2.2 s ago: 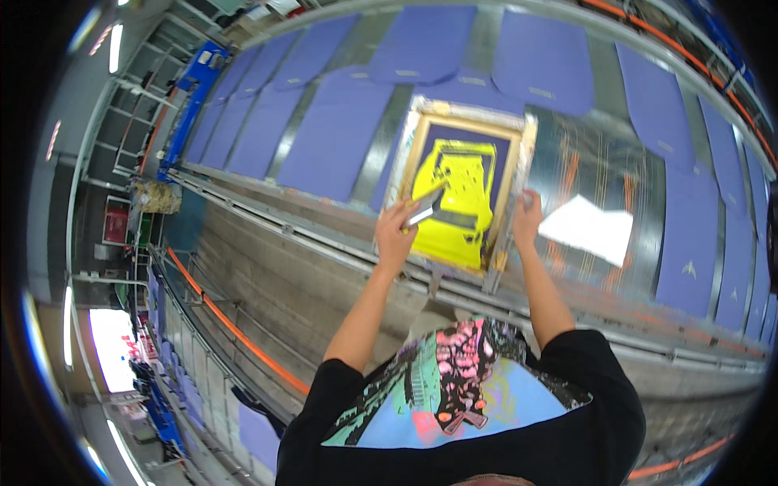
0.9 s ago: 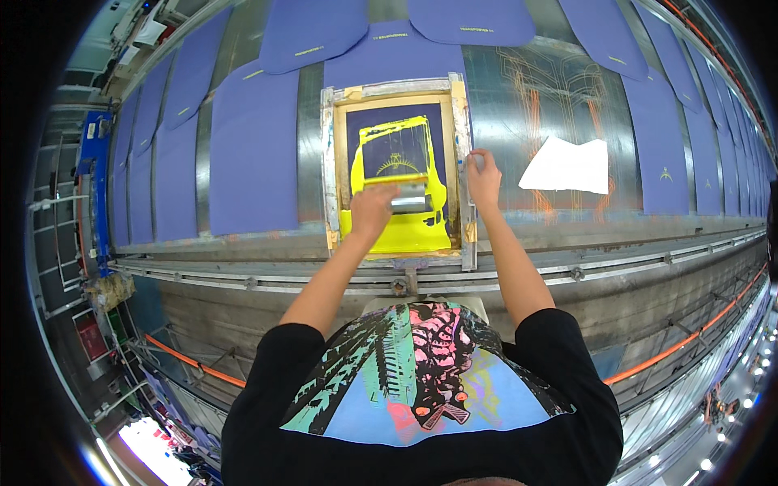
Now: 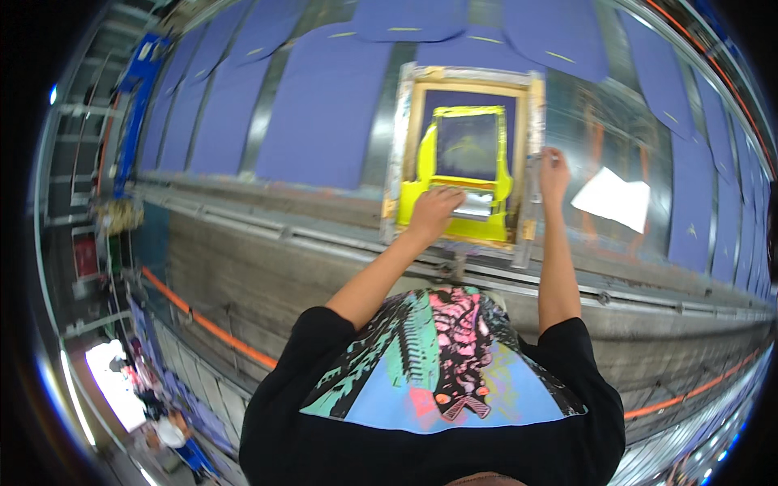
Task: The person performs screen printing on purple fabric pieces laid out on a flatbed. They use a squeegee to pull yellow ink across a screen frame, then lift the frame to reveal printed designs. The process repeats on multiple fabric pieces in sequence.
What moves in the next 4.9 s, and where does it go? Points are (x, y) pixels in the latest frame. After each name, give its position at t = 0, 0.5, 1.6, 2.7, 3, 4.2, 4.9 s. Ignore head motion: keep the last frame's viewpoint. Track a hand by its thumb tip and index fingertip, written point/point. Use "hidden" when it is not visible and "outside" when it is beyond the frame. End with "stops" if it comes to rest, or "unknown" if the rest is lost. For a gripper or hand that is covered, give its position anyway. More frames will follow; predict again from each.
wooden screen printing frame with yellow ink: (466, 162) (338, 144) (321, 143) (319, 144) (259, 137) stops
metal-handled squeegee: (463, 198) (334, 177) (326, 131) (309, 175) (256, 168) (257, 131) (263, 126)
left hand: (451, 210)/(463, 198) (324, 189)/(333, 174) (316, 136)/(326, 128) (302, 183)/(312, 170) (247, 180)/(254, 167) (249, 138)/(255, 128) (253, 131)/(261, 124)
right hand: (544, 151)/(547, 152) (401, 132)/(408, 133) (380, 138)/(386, 136) (377, 124)/(386, 126) (298, 125)/(307, 125) (290, 129)/(294, 127) (289, 129)/(295, 128)

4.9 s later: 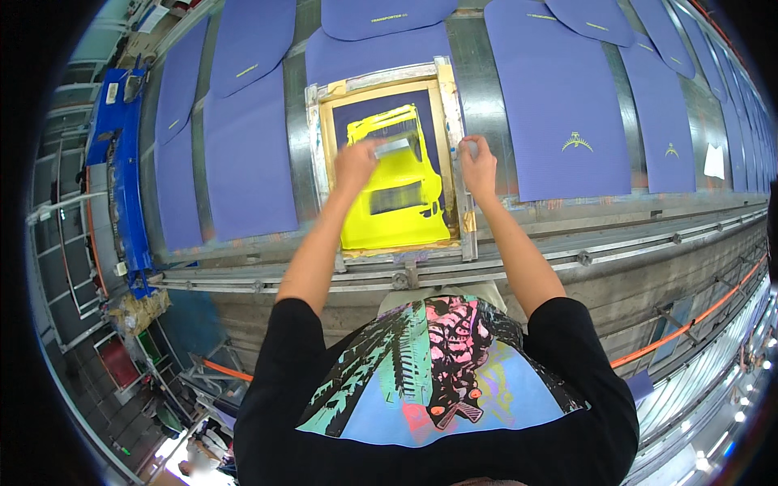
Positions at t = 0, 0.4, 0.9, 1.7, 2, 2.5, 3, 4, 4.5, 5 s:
wooden screen printing frame with yellow ink: (389, 162) (387, 164) (387, 167) (386, 173) (386, 170) (387, 170) (385, 170) stops
metal-handled squeegee: (388, 147) (389, 147) (399, 209) (394, 230) (387, 171) (390, 198) (383, 137) (396, 216) (393, 234) (385, 159)
left hand: (370, 159)/(381, 146) (371, 154)/(385, 143) (388, 221)/(399, 203) (386, 246)/(395, 226) (377, 184)/(386, 169) (379, 205)/(393, 196) (368, 146)/(380, 136) (388, 227)/(396, 212) (386, 245)/(395, 230) (371, 166)/(382, 156)
right hand: (464, 143)/(467, 141) (460, 142)/(463, 139) (459, 126)/(466, 127) (455, 147)/(458, 145) (456, 149)/(459, 147) (457, 150)/(460, 149) (453, 149)/(456, 149) (450, 155)/(453, 155) stops

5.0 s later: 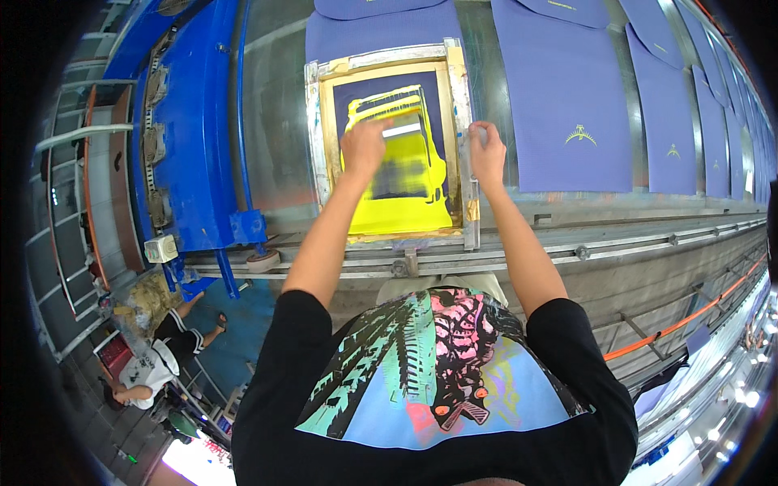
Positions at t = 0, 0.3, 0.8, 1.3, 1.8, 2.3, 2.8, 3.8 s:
wooden screen printing frame with yellow ink: (393, 146) (396, 142) (397, 143) (394, 147) (396, 149) (400, 152) (404, 149) outside
metal-handled squeegee: (394, 126) (399, 163) (398, 152) (390, 109) (401, 215) (383, 222) (349, 188) outside
left hand: (377, 135)/(390, 123) (382, 173)/(397, 157) (380, 155)/(395, 146) (368, 124)/(382, 109) (387, 228)/(401, 208) (375, 241)/(370, 222) (330, 191)/(344, 178) outside
right hand: (474, 126)/(477, 127) (477, 125)/(480, 127) (476, 127)/(480, 127) (472, 125)/(476, 125) (476, 125)/(478, 124) (481, 127)/(483, 124) (524, 114)/(523, 102) outside

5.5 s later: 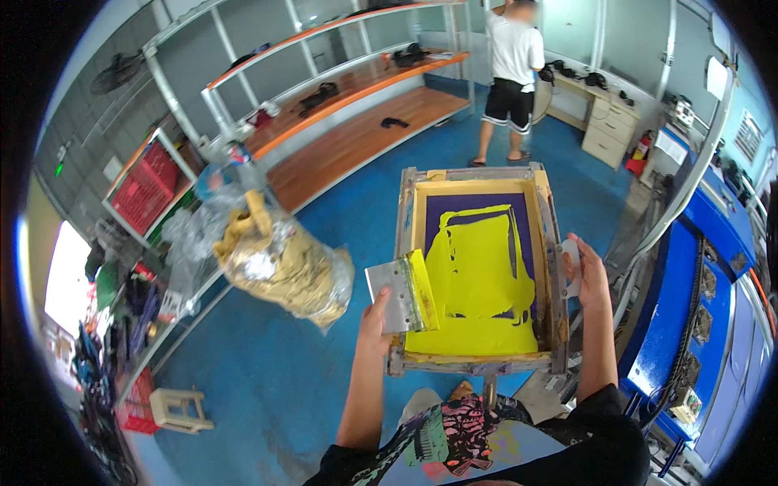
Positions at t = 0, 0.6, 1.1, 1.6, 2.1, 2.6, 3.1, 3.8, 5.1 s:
wooden screen printing frame with yellow ink: (479, 270) (504, 191) (540, 171) (553, 146) (599, 147) (642, 168) (666, 193) (698, 237) (726, 295)
metal-handled squeegee: (402, 294) (444, 163) (497, 130) (522, 117) (580, 110) (630, 130) (660, 154) (697, 204) (735, 273)
left hand: (385, 289)/(395, 290) (428, 167)/(434, 175) (488, 129)/(489, 143) (511, 111)/(512, 123) (573, 112)/(574, 122) (624, 133)/(623, 141) (656, 157)/(653, 166) (695, 210)/(691, 215) (735, 277)/(732, 284)
right hand: (579, 237)/(569, 234) (579, 192)/(573, 193) (602, 179)/(599, 179) (602, 145)/(599, 147) (639, 148)/(638, 149) (673, 177)/(672, 177) (693, 201)/(692, 204) (713, 253)/(712, 259) (734, 302)/(732, 308)

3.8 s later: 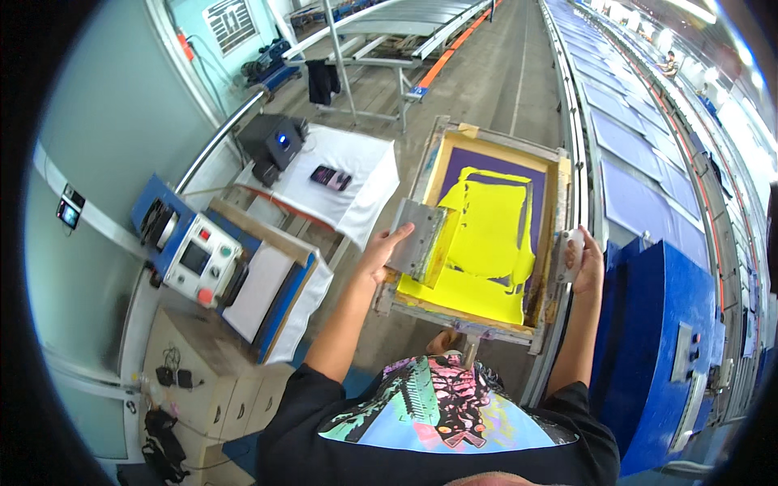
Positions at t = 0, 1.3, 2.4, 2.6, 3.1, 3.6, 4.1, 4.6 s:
wooden screen printing frame with yellow ink: (484, 231) (542, 121) (593, 184) (593, 187) (590, 193) stops
metal-handled squeegee: (422, 241) (512, 80) (574, 151) (570, 155) (568, 166) (567, 163) (571, 153) (571, 153)
left hand: (406, 224)/(406, 230) (505, 76)/(504, 85) (572, 148)/(567, 158) (568, 153)/(557, 161) (565, 167)/(556, 171) (563, 162)/(555, 163) (546, 160)/(545, 155) (531, 172)/(534, 158)
right hand: (583, 228)/(574, 220) (592, 131)/(594, 135) (617, 229)/(619, 232) (616, 232)/(618, 236) (608, 241)/(612, 245) (606, 243)/(612, 249) (594, 254)/(604, 259) (490, 288)/(497, 291)

